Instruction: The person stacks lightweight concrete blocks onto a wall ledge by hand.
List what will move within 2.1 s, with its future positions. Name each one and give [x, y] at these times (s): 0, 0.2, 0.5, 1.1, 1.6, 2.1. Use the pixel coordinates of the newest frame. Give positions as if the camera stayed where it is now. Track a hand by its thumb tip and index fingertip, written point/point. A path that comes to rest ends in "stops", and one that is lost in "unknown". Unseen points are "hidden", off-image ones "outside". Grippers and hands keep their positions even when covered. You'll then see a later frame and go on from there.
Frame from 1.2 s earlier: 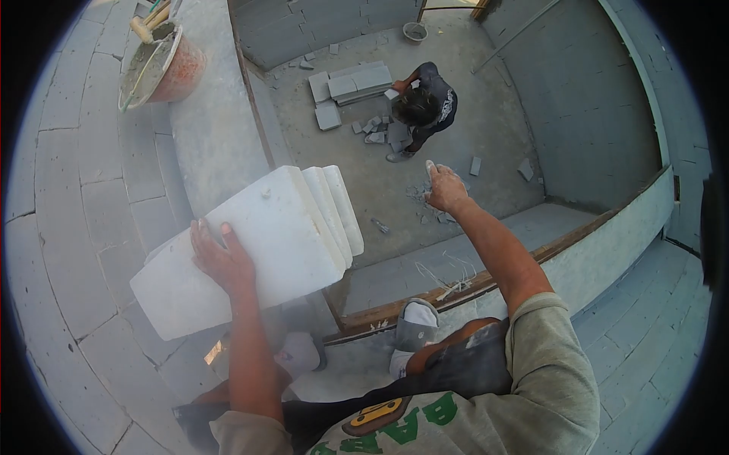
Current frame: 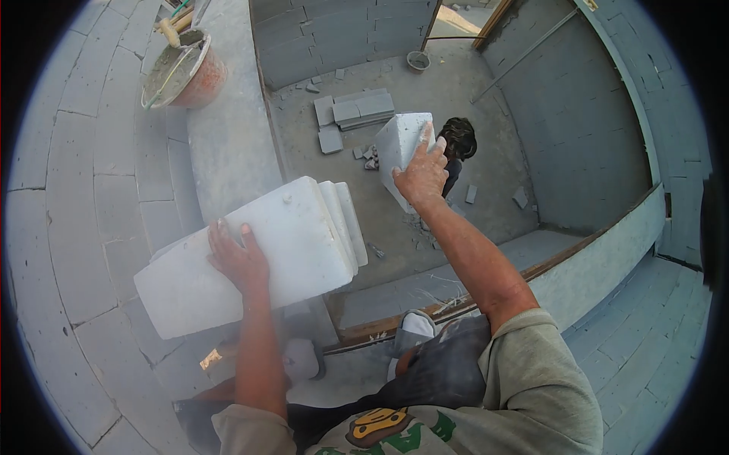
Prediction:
light gray concrete block: [403, 157] [414, 164] [457, 167] [567, 312] [333, 293] [269, 272]
left hand: [245, 228]/[220, 222] [251, 234]/[227, 224] [381, 248]/[405, 251] [411, 252]/[461, 226] [223, 346]/[242, 315] [187, 337]/[199, 329]
right hand: [396, 172]/[437, 127] [426, 175]/[467, 124] [496, 169]/[549, 61] unknown

